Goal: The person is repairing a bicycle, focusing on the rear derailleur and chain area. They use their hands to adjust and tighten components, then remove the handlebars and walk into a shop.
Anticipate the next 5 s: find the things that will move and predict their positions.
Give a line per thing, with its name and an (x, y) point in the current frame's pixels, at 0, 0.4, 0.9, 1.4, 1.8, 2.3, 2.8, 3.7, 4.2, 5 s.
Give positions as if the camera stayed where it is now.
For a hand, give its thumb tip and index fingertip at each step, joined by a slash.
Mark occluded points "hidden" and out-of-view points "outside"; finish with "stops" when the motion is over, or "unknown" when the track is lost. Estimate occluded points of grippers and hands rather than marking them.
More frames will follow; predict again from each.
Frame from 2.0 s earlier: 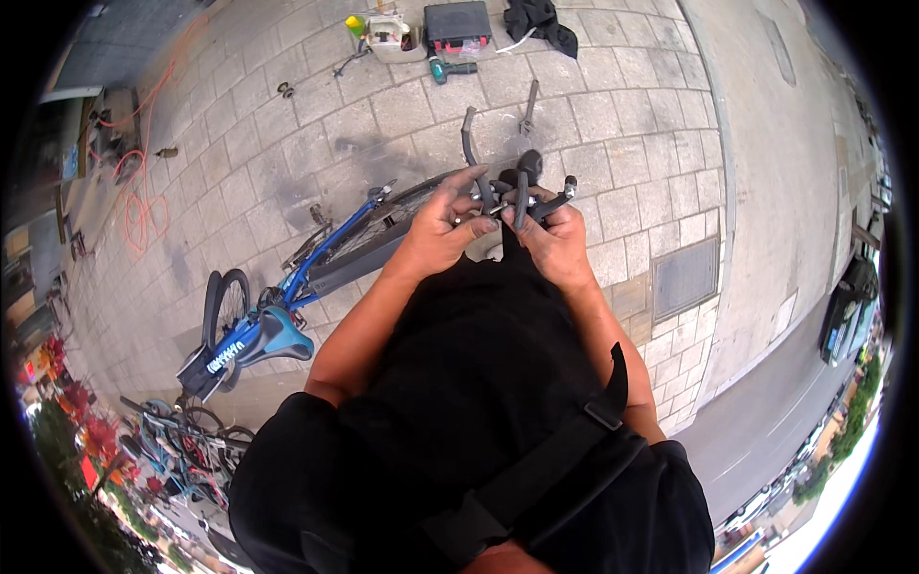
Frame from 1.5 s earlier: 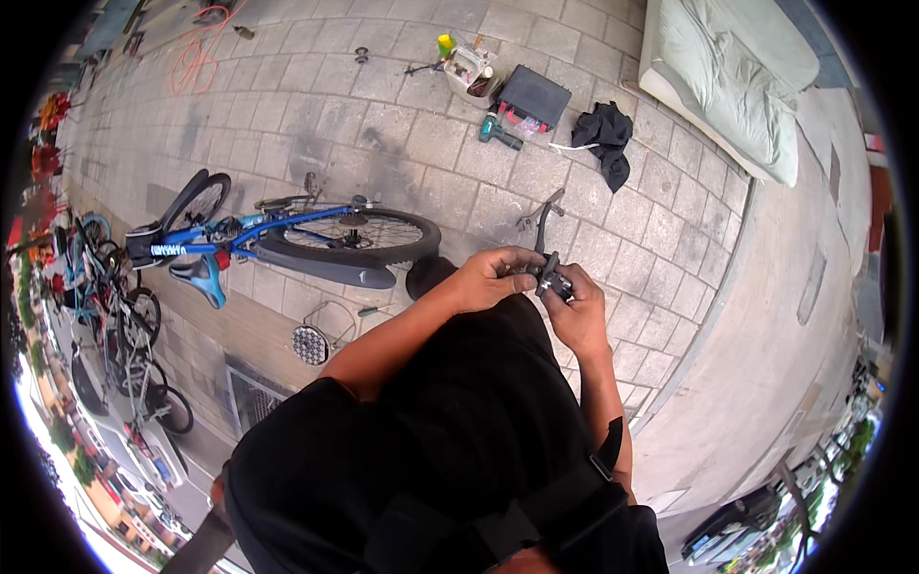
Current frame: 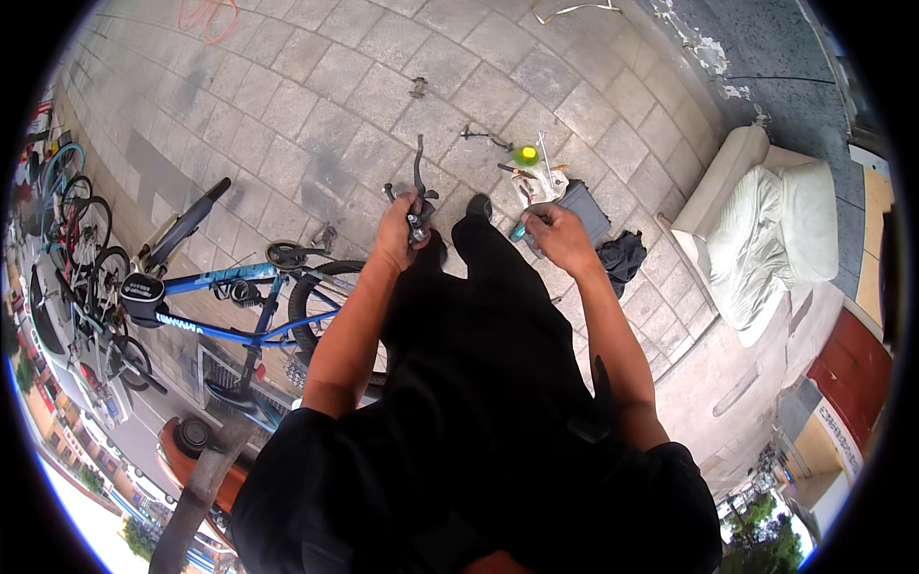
black brake levers with shifters: (416, 212) (425, 120) (477, 75) (478, 65) (471, 65) (472, 67) (473, 68) (388, 59) (242, 181) (255, 183)
black metal V-brake arms: (485, 138) (485, 138) (485, 138) (485, 138) (482, 141) (439, 158) (433, 159) (425, 154) (366, 87) outside
left hand: (412, 189)/(416, 210) (430, 103)/(424, 121) (486, 57)/(479, 69) (488, 48)/(480, 60) (489, 41)/(481, 52) (497, 47)/(493, 57) (492, 43)/(487, 55) (379, 47)/(385, 53) (232, 173)/(239, 178) (258, 173)/(261, 180)
right hand: (524, 218)/(527, 219) (487, 186)/(483, 193) (496, 154)/(504, 151) (500, 162)/(504, 159) (492, 149)/(497, 158) (436, 166)/(442, 166) (429, 167)/(438, 170) (425, 161)/(428, 167) (402, 96)/(405, 100) outside

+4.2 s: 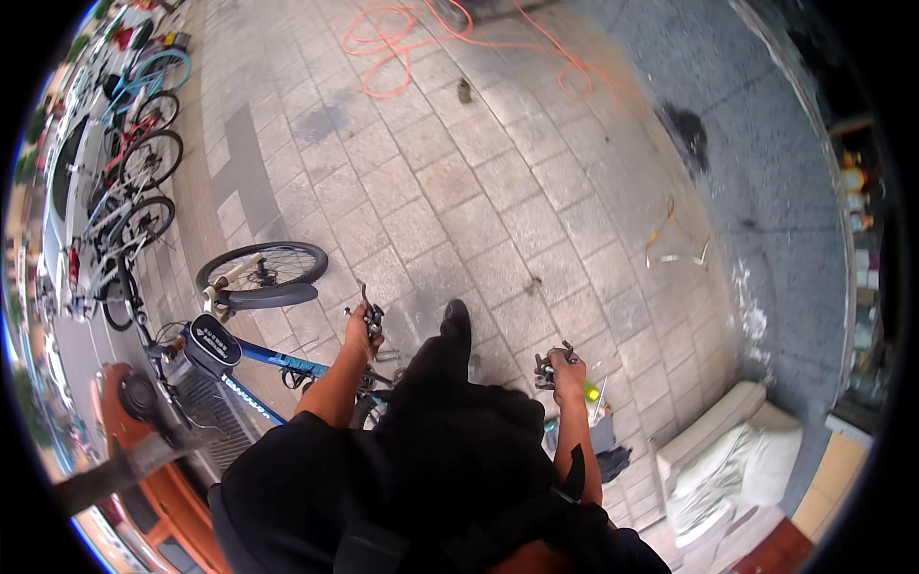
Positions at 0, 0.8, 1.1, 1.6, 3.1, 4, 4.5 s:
black brake levers with shifters: (372, 319) (372, 312) (395, 285) (243, 79) outside outside hidden
black metal V-brake arms: (551, 369) (424, 77) (364, 31) outside outside outside hidden
left hand: (364, 302)/(370, 314) (381, 309)/(378, 311) (413, 268)/(413, 276) (238, 72)/(245, 76) outside outside outside
right hand: (552, 353)/(550, 353) (420, 79)/(422, 84) (366, 37)/(368, 42) outside outside outside unknown

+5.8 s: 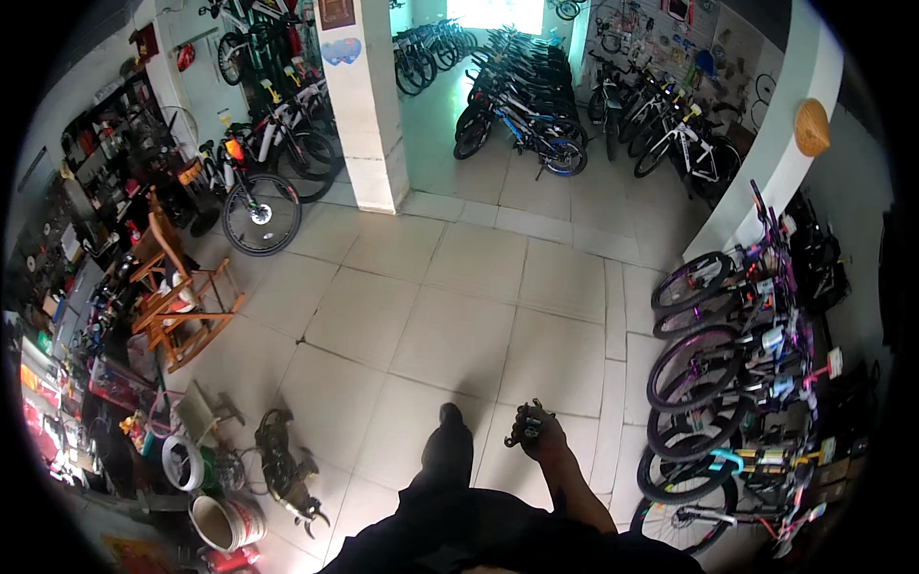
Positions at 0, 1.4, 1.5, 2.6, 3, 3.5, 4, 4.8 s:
black brake levers with shifters: hidden (405, 152) (411, 146) (380, 83) (366, 83) (350, 82) (336, 82) (286, 77)
black metal V-brake arms: (527, 426) (475, 110) (475, 112) (409, 55) (382, 54) (354, 55) (332, 56) (286, 69)
left hand: (362, 496)/(368, 506) (410, 153)/(408, 161) (415, 143)/(415, 151) (381, 81)/(382, 85) (368, 88)/(370, 93) (355, 72)/(356, 75) (334, 81)/(337, 83) (286, 74)/(284, 78)
right hand: (529, 410)/(523, 412) (473, 106)/(471, 110) (473, 105)/(471, 110) (406, 54)/(409, 56) (378, 33)/(377, 34) (358, 35)/(358, 36) (330, 55)/(330, 57) (284, 68)/(284, 70)

